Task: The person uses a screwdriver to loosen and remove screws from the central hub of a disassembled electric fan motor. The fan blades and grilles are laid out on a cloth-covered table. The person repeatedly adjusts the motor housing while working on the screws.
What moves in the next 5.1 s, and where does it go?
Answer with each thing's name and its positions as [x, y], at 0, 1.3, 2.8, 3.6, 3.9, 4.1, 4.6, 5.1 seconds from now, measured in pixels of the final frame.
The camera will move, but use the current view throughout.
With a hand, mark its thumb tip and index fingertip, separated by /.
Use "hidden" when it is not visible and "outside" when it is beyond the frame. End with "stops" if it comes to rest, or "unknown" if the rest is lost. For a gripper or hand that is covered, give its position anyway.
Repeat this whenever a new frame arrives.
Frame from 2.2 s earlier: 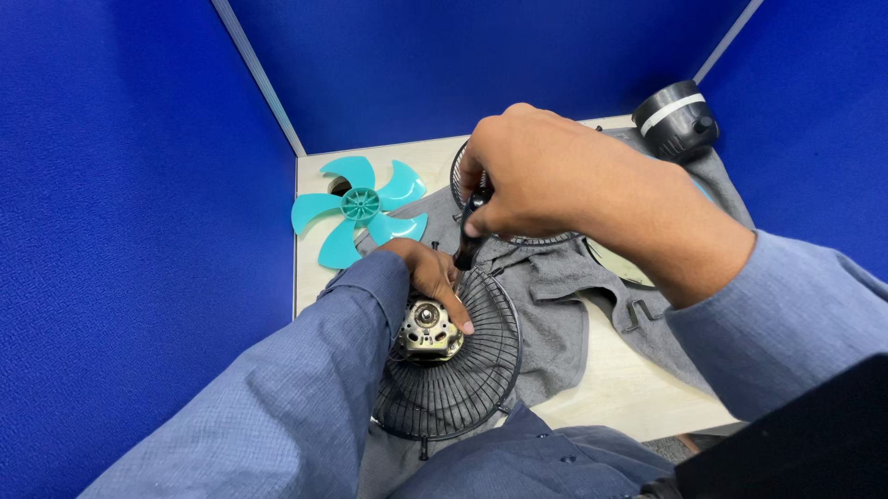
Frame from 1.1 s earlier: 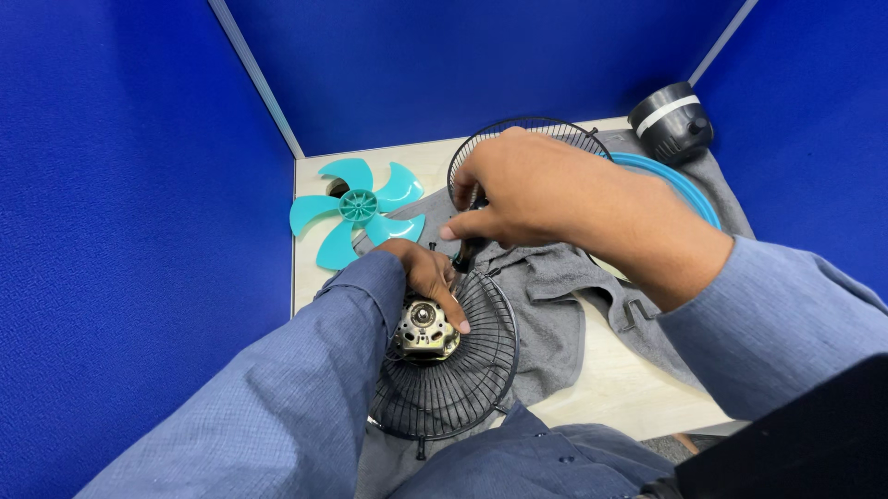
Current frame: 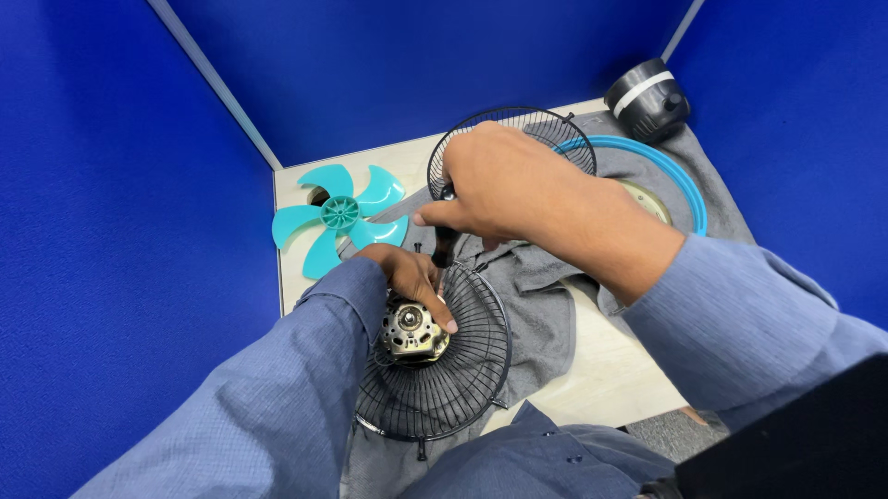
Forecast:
black-handled screwdriver: [445, 241] [466, 233] [494, 213] [495, 214] [491, 219] stops
right hand: [433, 219]/[482, 209] [489, 233]/[461, 210] [494, 230]/[505, 197] [488, 237]/[493, 202] [484, 242]/[487, 207] stops

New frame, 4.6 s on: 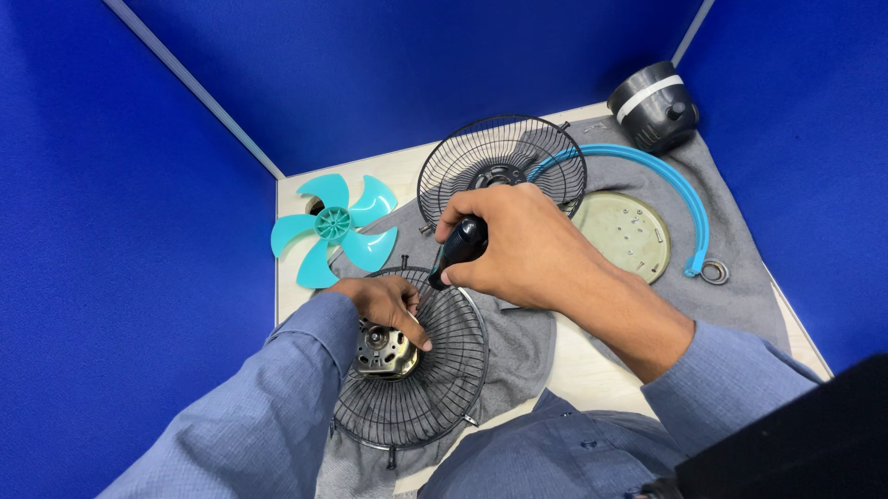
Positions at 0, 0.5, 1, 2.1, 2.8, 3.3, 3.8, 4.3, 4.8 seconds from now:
black-handled screwdriver: [455, 252] [455, 255] [454, 256] [450, 255] [441, 260] [437, 271] stops
left hand: [422, 348]/[405, 321] [423, 348]/[406, 322] [423, 349]/[406, 323] [427, 343]/[406, 321] [433, 345]/[412, 324] [438, 353]/[419, 325] [442, 353]/[418, 329] stops
right hand: [446, 279]/[449, 240] [447, 282]/[448, 240] [445, 283]/[448, 242] [438, 280]/[442, 240] [434, 280]/[433, 245] [430, 297]/[430, 257] [424, 297]/[427, 260] [428, 295]/[428, 258] [426, 289]/[426, 252]

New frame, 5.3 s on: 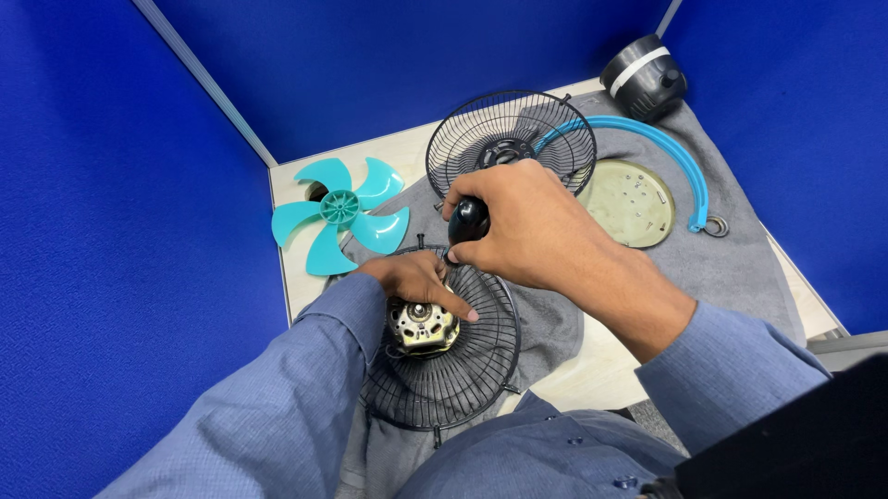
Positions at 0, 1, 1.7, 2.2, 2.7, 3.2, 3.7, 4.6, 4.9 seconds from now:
black-handled screwdriver: [465, 229] [462, 229] [463, 228] [488, 203] [481, 222] [474, 221] [467, 222] [467, 224] [451, 232]
right hand: [458, 253]/[457, 217] [457, 250]/[451, 214] [455, 253]/[453, 209] [481, 230]/[481, 184] [476, 250]/[472, 204] [471, 248]/[468, 203] [466, 249]/[459, 206] [467, 250]/[458, 206] [474, 242]/[442, 218]

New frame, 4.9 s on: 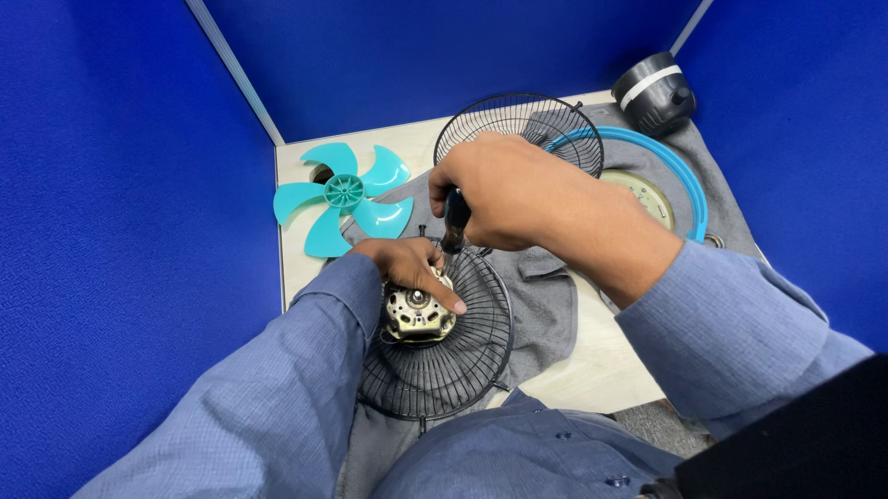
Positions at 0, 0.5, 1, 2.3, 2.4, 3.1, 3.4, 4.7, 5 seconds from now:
black-handled screwdriver: [455, 222] [455, 217] [448, 219] [449, 231] [452, 218] [443, 234] [446, 247] [443, 234] [459, 227]
left hand: [459, 310]/[436, 285] [456, 316]/[431, 293] [458, 314]/[431, 292] [458, 312]/[434, 287] [457, 312]/[433, 283] [454, 311]/[435, 285] [449, 313]/[430, 308] [446, 316]/[431, 295] [446, 313]/[430, 292]
right hand: [477, 234]/[447, 207] [461, 221]/[446, 185] [457, 221]/[447, 189] [439, 220]/[477, 192] [458, 222]/[440, 188] [456, 239]/[460, 211] [438, 239]/[481, 212] [448, 249]/[436, 205] [440, 250]/[435, 201]

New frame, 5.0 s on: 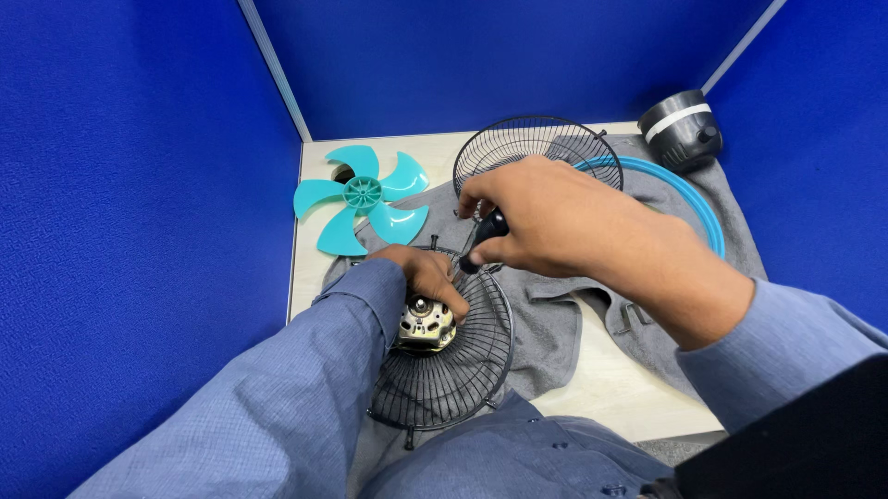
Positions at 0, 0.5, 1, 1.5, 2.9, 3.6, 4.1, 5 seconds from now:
left hand: [455, 320]/[440, 298] [460, 325]/[446, 315] [463, 328]/[447, 311] [465, 330]/[447, 294] [460, 343]/[454, 300] [462, 343]/[453, 304] [463, 344]/[451, 311] [470, 340]/[452, 329]
right hand: [464, 259]/[463, 210] [463, 259]/[474, 216] [483, 258]/[467, 224] [482, 261]/[464, 224] [504, 252]/[474, 213] [503, 258]/[473, 217] [491, 256]/[469, 213] [488, 267]/[480, 236]

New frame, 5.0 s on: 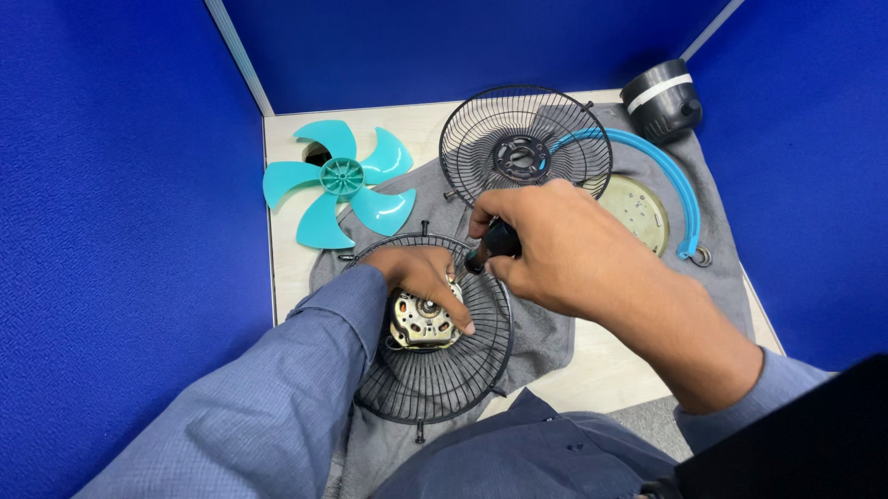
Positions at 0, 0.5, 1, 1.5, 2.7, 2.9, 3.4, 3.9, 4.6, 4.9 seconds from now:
black-handled screwdriver: [491, 245] [488, 235] [517, 206] [508, 221] [467, 225] [477, 217] [486, 222] [466, 228] [450, 227] [468, 220]
left hand: [464, 332]/[444, 319] [468, 327]/[446, 316] [467, 321]/[443, 289] [474, 333]/[449, 297] [463, 328]/[437, 309] [457, 328]/[439, 301] [455, 328]/[434, 294] [455, 329]/[433, 313] [457, 328]/[434, 293] [456, 324]/[437, 300]
right hand: [488, 262]/[478, 229] [477, 253]/[472, 202] [508, 227]/[528, 168] [503, 239]/[516, 184] [443, 250]/[456, 203] [466, 234]/[440, 180] [494, 236]/[460, 198] [481, 239]/[451, 209] [450, 231]/[467, 204] [476, 237]/[465, 185]

